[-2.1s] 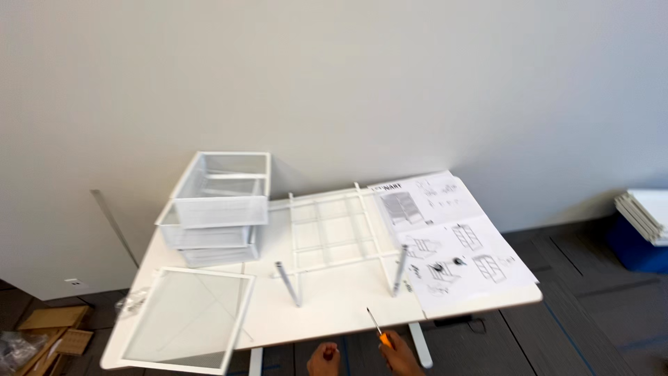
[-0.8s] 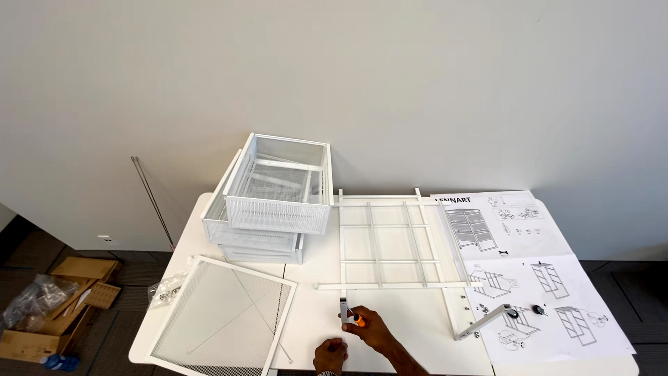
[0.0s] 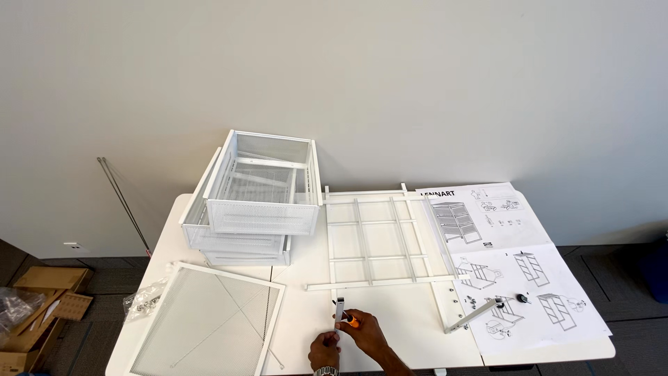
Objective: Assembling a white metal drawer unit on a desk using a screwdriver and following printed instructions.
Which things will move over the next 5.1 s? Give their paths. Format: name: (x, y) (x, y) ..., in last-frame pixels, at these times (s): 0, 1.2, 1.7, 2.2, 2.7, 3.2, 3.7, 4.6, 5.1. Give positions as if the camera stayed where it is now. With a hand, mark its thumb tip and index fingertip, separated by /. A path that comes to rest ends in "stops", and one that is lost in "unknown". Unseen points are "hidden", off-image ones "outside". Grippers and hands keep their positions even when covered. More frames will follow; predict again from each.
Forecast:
orange-handled screwdriver: (350, 319) (349, 318) (349, 318) (350, 317) (364, 318) (348, 318) (347, 318) (351, 316) (360, 361)
left hand: (335, 335)/(338, 335) (337, 332)/(331, 330) (333, 328)/(331, 329) (332, 331)/(335, 330) (336, 334)/(334, 332) (334, 331)/(328, 332) (337, 331)/(329, 329) (322, 341)/(325, 333) (327, 337)/(329, 337)
right hand: (335, 323)/(334, 319) (335, 322)/(335, 317) (335, 322)/(336, 318) (335, 321)/(336, 316) (349, 327)/(350, 318) (334, 326)/(333, 309) (333, 321)/(334, 314) (335, 323)/(336, 309) (363, 368)/(353, 353)

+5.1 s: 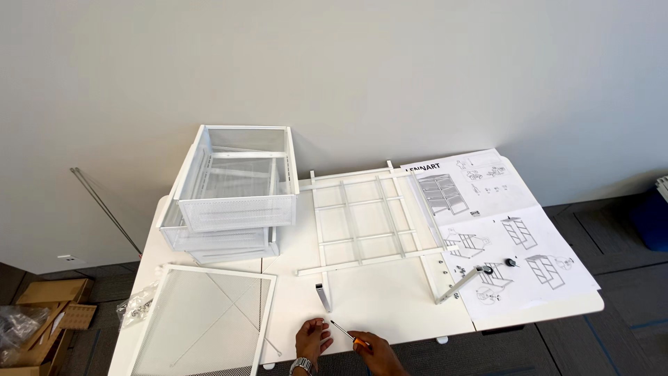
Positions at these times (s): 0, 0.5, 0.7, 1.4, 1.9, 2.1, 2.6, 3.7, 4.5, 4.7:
orange-handled screwdriver: (354, 339) (354, 340) (355, 340) (356, 341) (350, 355) (343, 351) (337, 352) (335, 345) stops
left hand: (321, 320)/(324, 319) (326, 316)/(331, 317) (328, 316)/(333, 316) (317, 320)/(317, 314) (324, 305)/(327, 298) (325, 303)/(326, 298) (327, 305)/(321, 303) (328, 303)/(323, 302) stops
right hand: (358, 345)/(347, 332) (354, 346)/(346, 333) (352, 345)/(347, 333) (354, 346)/(349, 335) (348, 360)/(345, 349) (340, 359)/(338, 346) (333, 353)/(334, 340) (333, 348)/(334, 336) (341, 344)/(336, 348) (335, 355)/(340, 353)

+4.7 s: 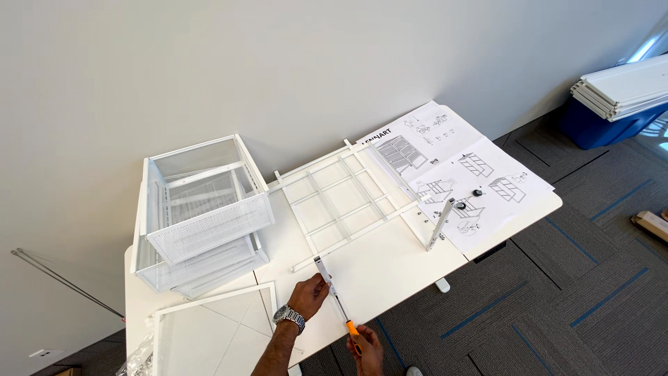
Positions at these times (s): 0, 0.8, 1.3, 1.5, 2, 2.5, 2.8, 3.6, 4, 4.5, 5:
right hand: (353, 330)/(357, 327) (357, 333)/(358, 328) (366, 327)/(354, 329) (354, 337)/(358, 336) (362, 331)/(356, 332) (356, 332)/(351, 334) (356, 332)/(354, 334) (351, 335)/(356, 336) (366, 329)/(355, 329) (353, 326)/(358, 324) (349, 326)/(346, 332)

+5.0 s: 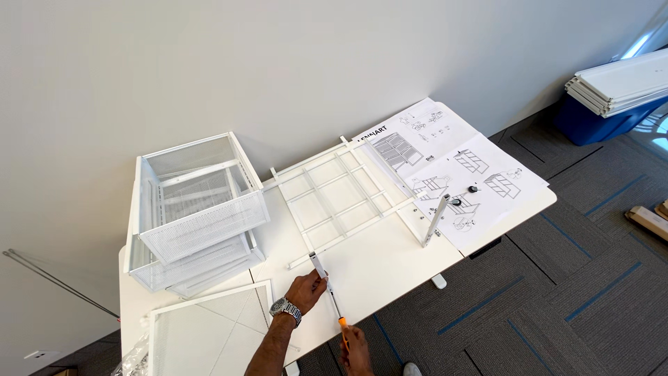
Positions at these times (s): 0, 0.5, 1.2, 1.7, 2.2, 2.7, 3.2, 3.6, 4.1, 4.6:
right hand: (346, 324)/(343, 330) (351, 317)/(349, 325) (352, 313)/(357, 320) (353, 315)/(341, 328) (352, 319)/(354, 324) (350, 325)/(355, 324) (358, 321)/(345, 329) (349, 323)/(354, 326) (342, 324)/(348, 327) (353, 319)/(344, 329)

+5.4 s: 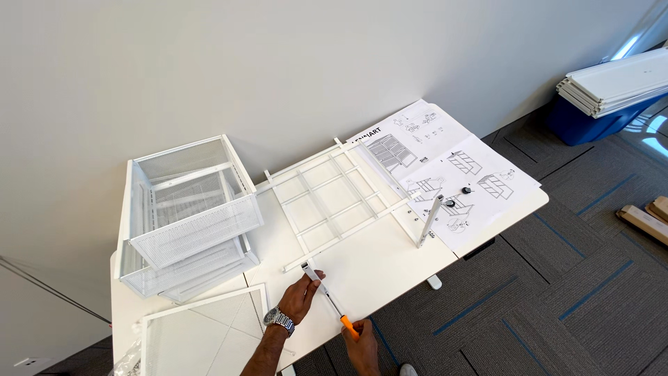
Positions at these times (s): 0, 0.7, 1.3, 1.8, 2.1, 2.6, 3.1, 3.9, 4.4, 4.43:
right hand: (344, 325)/(353, 327) (346, 323)/(348, 327) (346, 323)/(352, 328) (349, 321)/(345, 335) (339, 326)/(349, 334) (349, 321)/(351, 325) (350, 321)/(336, 334) (343, 328)/(343, 331) (343, 323)/(351, 324) (343, 324)/(350, 323)

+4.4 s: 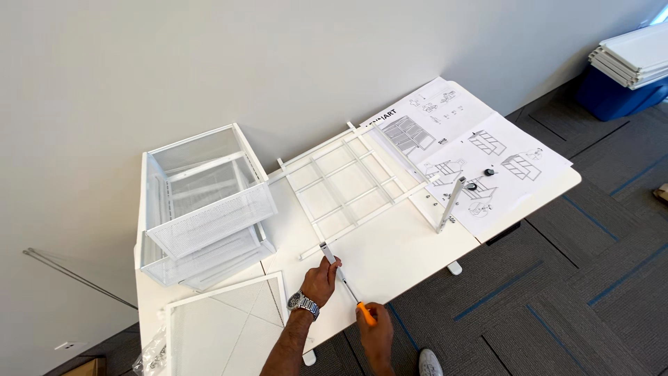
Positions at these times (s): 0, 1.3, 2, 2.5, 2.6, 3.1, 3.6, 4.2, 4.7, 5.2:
right hand: (360, 309)/(367, 308) (360, 311)/(366, 305) (362, 308)/(368, 305) (358, 309)/(354, 314) (358, 311)/(346, 316) (366, 306)/(369, 301) (364, 301)/(354, 311) (359, 304)/(361, 309) (352, 308)/(357, 311) (360, 304)/(351, 314)

